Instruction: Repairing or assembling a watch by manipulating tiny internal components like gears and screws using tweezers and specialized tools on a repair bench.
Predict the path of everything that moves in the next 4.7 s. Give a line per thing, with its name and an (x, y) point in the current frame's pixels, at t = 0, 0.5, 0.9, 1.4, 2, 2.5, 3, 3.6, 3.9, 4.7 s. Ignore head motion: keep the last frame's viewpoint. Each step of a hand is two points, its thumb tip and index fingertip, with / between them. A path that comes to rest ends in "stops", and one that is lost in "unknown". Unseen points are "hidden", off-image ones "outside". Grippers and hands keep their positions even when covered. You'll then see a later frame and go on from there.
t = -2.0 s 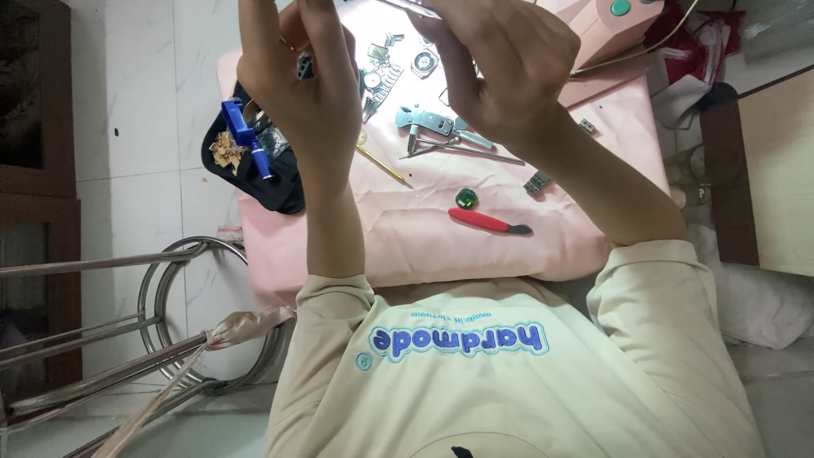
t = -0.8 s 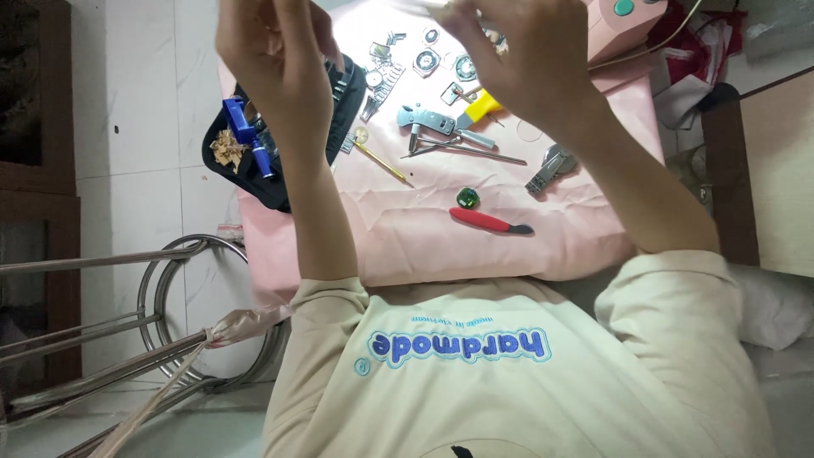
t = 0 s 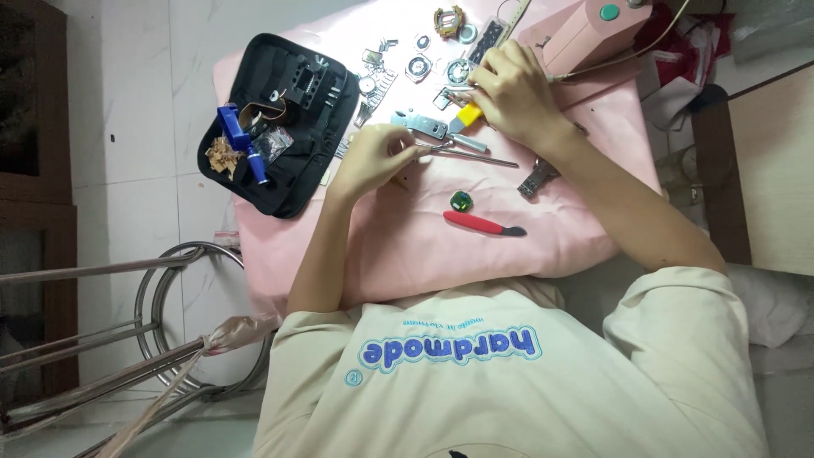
dark metal tweezers: (463, 89) (506, 94) stops
yellow-handled pry tool: (467, 117) (472, 112) (470, 116) (490, 121) (475, 122) (460, 122) (454, 145) hidden hidden hidden
left hand: (424, 148)/(410, 158) (430, 157)/(413, 161) (429, 157)/(413, 161) (428, 156)/(417, 157) (421, 174)/(420, 169) (419, 173)/(422, 166) (418, 176)/(423, 164) (416, 175)/(414, 162) (407, 174)/(409, 161) (431, 125)/(445, 96)
right hand: (473, 87)/(476, 81) (460, 124)/(470, 98) (462, 100)/(464, 93) (484, 147)/(485, 117) (461, 100)/(474, 96) (437, 140)/(449, 108) (435, 160)/(441, 149) (427, 170)/(429, 160) (413, 174)/(411, 169) (394, 163)/(403, 149)

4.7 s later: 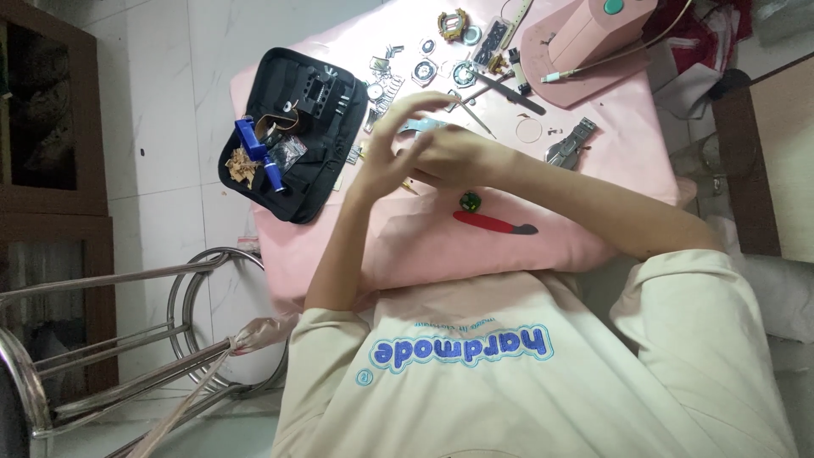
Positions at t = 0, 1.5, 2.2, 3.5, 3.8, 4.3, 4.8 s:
left hand: (436, 130)/(448, 101) (390, 97)/(408, 94) (387, 111)/(389, 128) (424, 166)/(418, 148) (426, 143)/(416, 145) (438, 159)/(424, 159) (450, 145)/(456, 158)
right hand: (404, 167)/(412, 152) (424, 153)/(435, 155) (403, 157)/(435, 168) (452, 128)/(457, 126) (460, 131)/(465, 121) (452, 128)/(452, 122) (453, 100)/(461, 104)

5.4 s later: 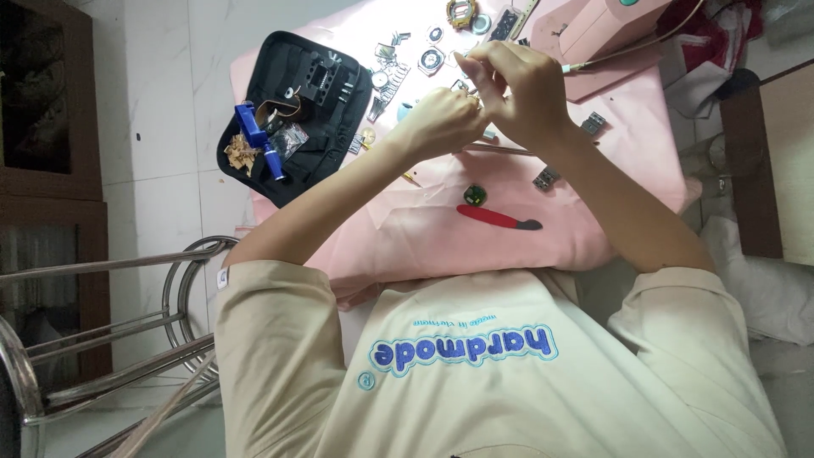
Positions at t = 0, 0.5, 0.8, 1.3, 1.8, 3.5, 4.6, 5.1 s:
yellow-handled pry tool: hidden hidden hidden hidden (452, 126) (435, 132) (437, 154) (432, 142)
left hand: (480, 112)/(465, 121) (476, 139)/(478, 140) (476, 128)/(470, 125) (470, 101)/(463, 103) (471, 121)/(449, 96) (440, 127)/(423, 80) (456, 148)/(457, 104) (453, 136)/(446, 89)
right hand: (464, 62)/(473, 66) (459, 82)/(474, 86) (462, 82)/(477, 88) (469, 70)/(480, 79) (450, 92)/(455, 77) (450, 129)/(445, 121) unknown

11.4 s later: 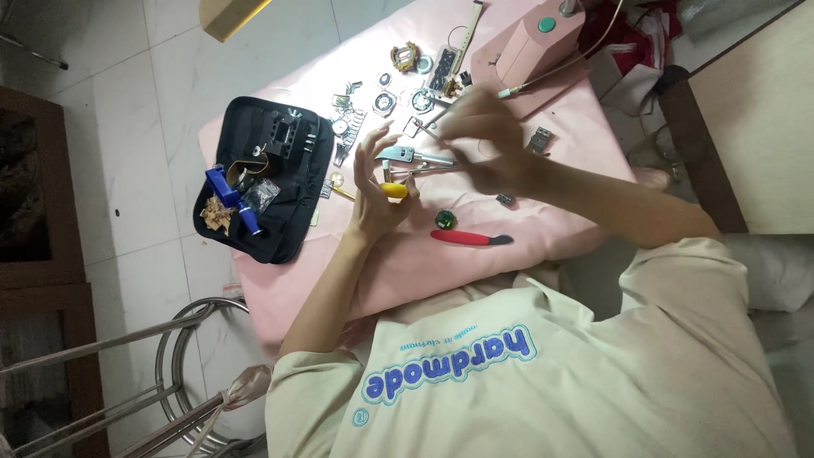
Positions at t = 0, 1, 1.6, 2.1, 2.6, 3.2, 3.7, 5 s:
yellow-handled pry tool: (393, 191) (400, 179) (402, 182) (400, 190) (400, 177) (405, 182) (411, 187) (415, 193)
small metal watchmaker's hammer: (435, 172) (435, 172) (435, 172) (435, 172) (435, 172) (435, 172) (440, 174) (457, 177)
left hand: (409, 173)/(356, 149) (412, 198)/(416, 156) (412, 191)/(416, 161) (413, 195)/(411, 178) (411, 195)/(422, 179) (421, 181)/(431, 172) (405, 174)/(418, 177) (413, 183)/(422, 178)
right hand: (454, 154)/(440, 143) (407, 186)/(413, 180) (412, 160)/(425, 155) (418, 134)/(422, 128) (428, 150)/(434, 144) (435, 148)/(441, 141) (465, 174)/(458, 161) (480, 179)/(479, 178)

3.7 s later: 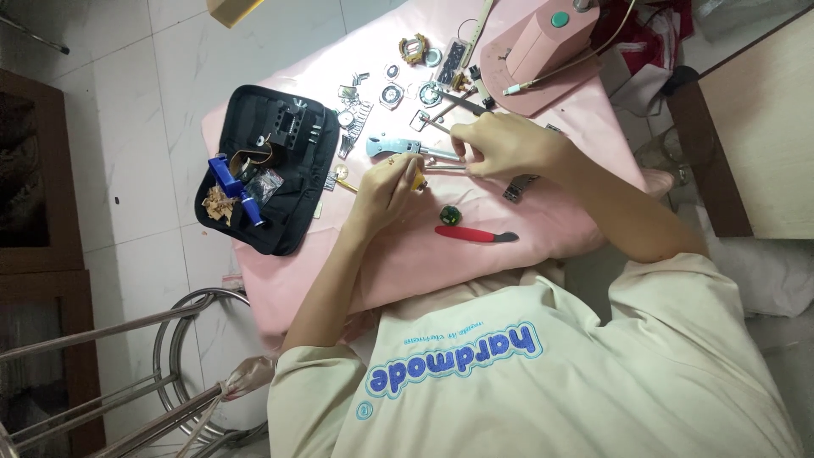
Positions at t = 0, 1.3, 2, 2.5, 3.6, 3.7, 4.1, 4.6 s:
yellow-handled pry tool: (417, 181) (421, 187) (419, 189) hidden (414, 163) (411, 166) (415, 170) (414, 181)
small metal watchmaker's hammer: (449, 168) (466, 171) (462, 174) (462, 174) hidden hidden hidden hidden
left hand: (412, 167)/(424, 170) (419, 177)/(428, 172) (418, 183)/(428, 177) (423, 183)/(428, 179) (435, 168)/(417, 133) (433, 176)/(418, 147) (418, 195)/(402, 160) (422, 205)/(404, 184)
right hand: (472, 169)/(464, 156) (487, 174)/(486, 173) (479, 175)/(479, 177) (482, 176)/(479, 176) (413, 177)/(412, 148) (404, 177)/(402, 157) (411, 183)/(402, 164) (410, 197)/(399, 174)

